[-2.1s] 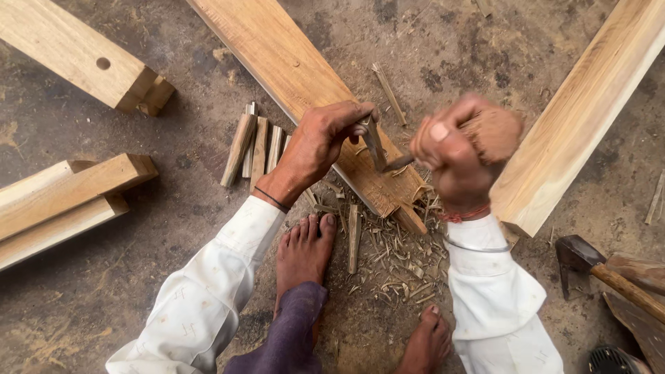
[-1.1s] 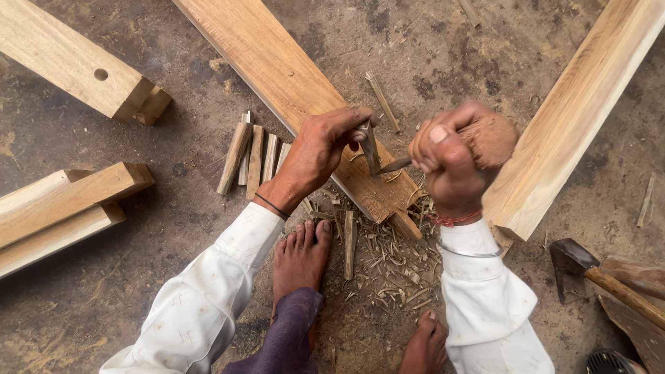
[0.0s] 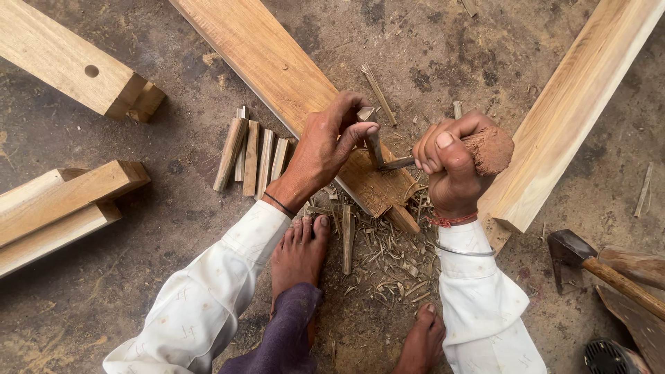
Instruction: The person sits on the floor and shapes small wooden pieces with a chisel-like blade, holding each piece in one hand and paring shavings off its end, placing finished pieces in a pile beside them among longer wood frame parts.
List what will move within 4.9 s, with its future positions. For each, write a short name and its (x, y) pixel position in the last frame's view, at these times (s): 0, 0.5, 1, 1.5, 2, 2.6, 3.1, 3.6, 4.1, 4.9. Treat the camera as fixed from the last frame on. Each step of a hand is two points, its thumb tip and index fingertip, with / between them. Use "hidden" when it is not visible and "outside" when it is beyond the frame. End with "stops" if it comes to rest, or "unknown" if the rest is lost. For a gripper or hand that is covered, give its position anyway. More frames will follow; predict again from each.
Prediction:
wooden-handled chisel: (416, 160) (425, 143) (426, 151) (416, 151) (422, 151) (481, 208) (613, 294) outside (655, 322) outside
small wooden peg: (372, 141) (370, 145) (372, 145) (369, 141) (368, 140) (378, 140) (424, 167) (522, 120) (574, 174) (510, 164)
left hand: (373, 125)/(367, 105) (375, 127)/(374, 104) (377, 125)/(371, 109) (373, 124)/(369, 102) (370, 121)/(365, 98) (350, 102)/(371, 86) (420, 136)/(446, 129) (554, 92)/(588, 64) outside/(644, 137) (518, 166)/(513, 140)
right hand: (447, 143)/(451, 154) (459, 123)/(463, 137) (419, 117)/(426, 129) (454, 119)/(460, 134) (448, 131)/(452, 143) (550, 190)/(537, 205) outside outside outside outside

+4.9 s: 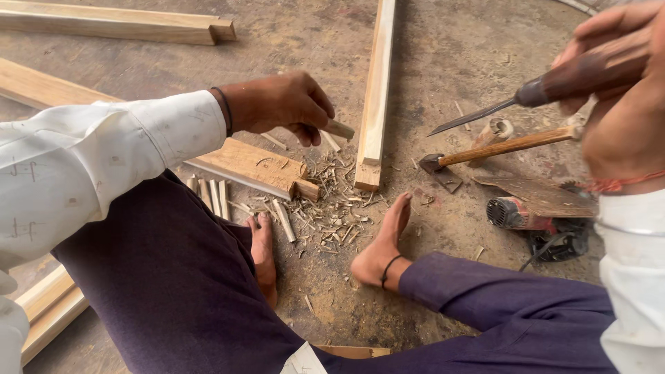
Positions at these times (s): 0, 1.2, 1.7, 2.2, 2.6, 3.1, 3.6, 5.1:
wooden-handled chisel: (540, 90) (287, 135) (281, 149) (281, 153) (261, 123) (293, 151) (276, 145) (293, 159)
small wooden peg: (332, 127) (289, 192) (284, 186) stops
left hand: (328, 122)/(330, 118) (285, 181)/(284, 182) (279, 177)/(277, 171) (272, 176)/(281, 172) (275, 172)/(282, 167) (280, 170)/(288, 165) (278, 170)/(284, 166) (272, 172)/(277, 167)
right hand: (634, 44)/(565, 70) (284, 96)/(299, 109) (293, 125)/(303, 131) (297, 139)/(306, 145) (265, 105)/(277, 111) (319, 130)/(324, 133) (299, 120)/(301, 120) (313, 140)/(321, 146)

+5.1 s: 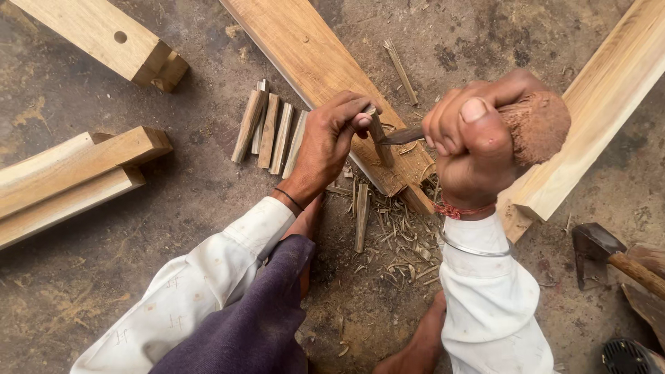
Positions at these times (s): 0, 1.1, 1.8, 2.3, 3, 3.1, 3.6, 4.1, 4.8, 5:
wooden-handled chisel: (424, 133) (424, 145) (508, 144) (435, 149) (505, 145) (474, 144) (419, 147) (418, 147) (429, 147) (442, 143)
small wooden peg: (378, 137) (388, 140) (392, 140) (386, 133) (389, 141) (389, 141) (390, 142) (390, 138) (381, 129) (390, 135)
left hand: (375, 115)/(383, 106) (387, 118)/(394, 104) (390, 121)/(399, 113) (384, 109)/(393, 105) (387, 121)/(396, 113) (388, 122)/(396, 113) (388, 119)/(393, 108) (389, 119)/(395, 107) (376, 103)/(385, 100) (384, 112)/(394, 103)
right hand: (477, 129)/(480, 141) (473, 119)/(478, 130) (517, 132)/(539, 148) (492, 149)/(491, 154) (511, 171)/(525, 185) (480, 154)/(489, 166) (466, 113)/(465, 135) (452, 138)/(458, 149) (469, 145)/(470, 154) (512, 113)/(510, 135)

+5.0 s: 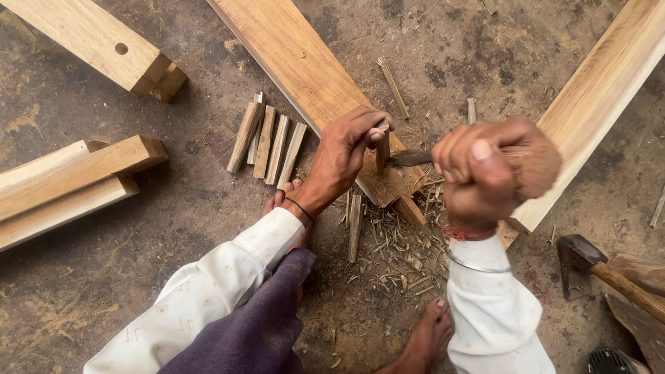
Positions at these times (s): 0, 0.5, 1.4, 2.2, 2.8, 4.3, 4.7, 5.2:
wooden-handled chisel: (432, 157) (439, 145) (436, 147) (435, 150) (512, 156) (488, 138) (437, 150) (461, 148)
left hand: (376, 125)/(386, 117) (376, 125)/(383, 118) (378, 123)/(386, 113) (393, 132)/(395, 126) (386, 128)/(388, 122) (388, 123)/(392, 120) (383, 120)/(385, 120) (382, 120)/(385, 121)
right hand: (498, 130)/(496, 150) (496, 153)/(497, 166) (493, 135)/(491, 154) (502, 131)/(504, 147) (484, 190)/(530, 196) (562, 129)/(545, 168) (497, 151)/(498, 167) (504, 163)/(525, 172)

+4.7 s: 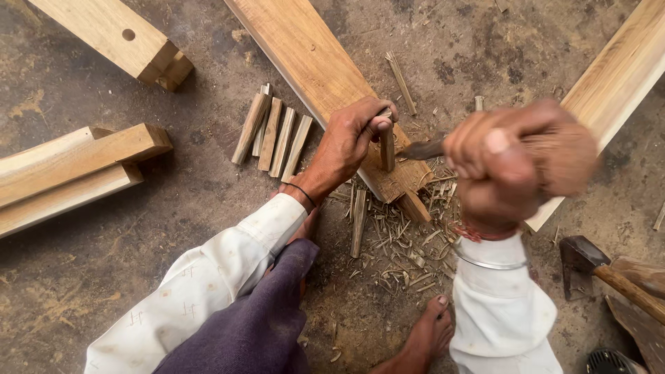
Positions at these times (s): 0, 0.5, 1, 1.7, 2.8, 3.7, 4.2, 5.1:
wooden-handled chisel: (444, 148) (471, 145) (481, 142) (418, 150) (498, 142) (463, 140) (463, 139) (451, 132)
right hand: (505, 150)/(505, 166) (514, 161)/(535, 170) (541, 155)/(534, 172) (449, 111)/(451, 133) (493, 143)/(501, 153) (504, 156)/(508, 169) (506, 135)/(516, 135) (512, 137)/(512, 146)

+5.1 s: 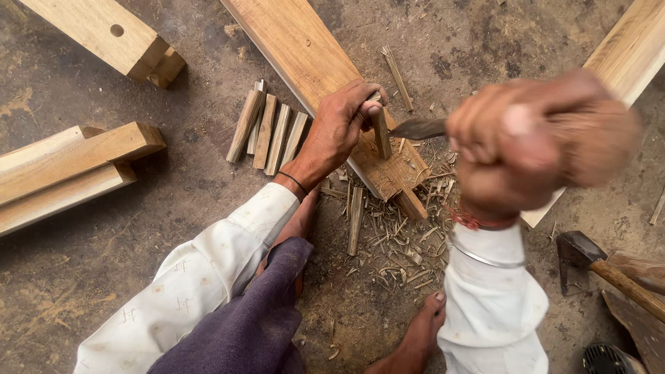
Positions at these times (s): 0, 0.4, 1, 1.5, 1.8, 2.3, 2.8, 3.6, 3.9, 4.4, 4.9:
wooden-handled chisel: (448, 128) (486, 120) (415, 153) (419, 157) (418, 157) (479, 130) (460, 125) (479, 130) (455, 122) (504, 135) (422, 144)
left hand: (381, 101)/(383, 99) (383, 102)/(387, 99) (382, 98)/(383, 93) (376, 100)/(363, 100) (377, 106)/(388, 98) (382, 112)/(390, 101) (383, 113)/(393, 101) (385, 117)/(393, 103) (378, 116)/(384, 104) (380, 119)/(386, 105) (378, 106)/(383, 96)
right hand: (509, 133)/(509, 142) (544, 107)/(536, 136) (435, 122)/(442, 132) (447, 137)/(452, 150) (451, 139)/(456, 148) (546, 135)/(526, 168) (515, 101)/(513, 115) (526, 151)/(517, 174) (529, 111)/(522, 133) (592, 149)/(581, 181) (472, 147)/(471, 156)

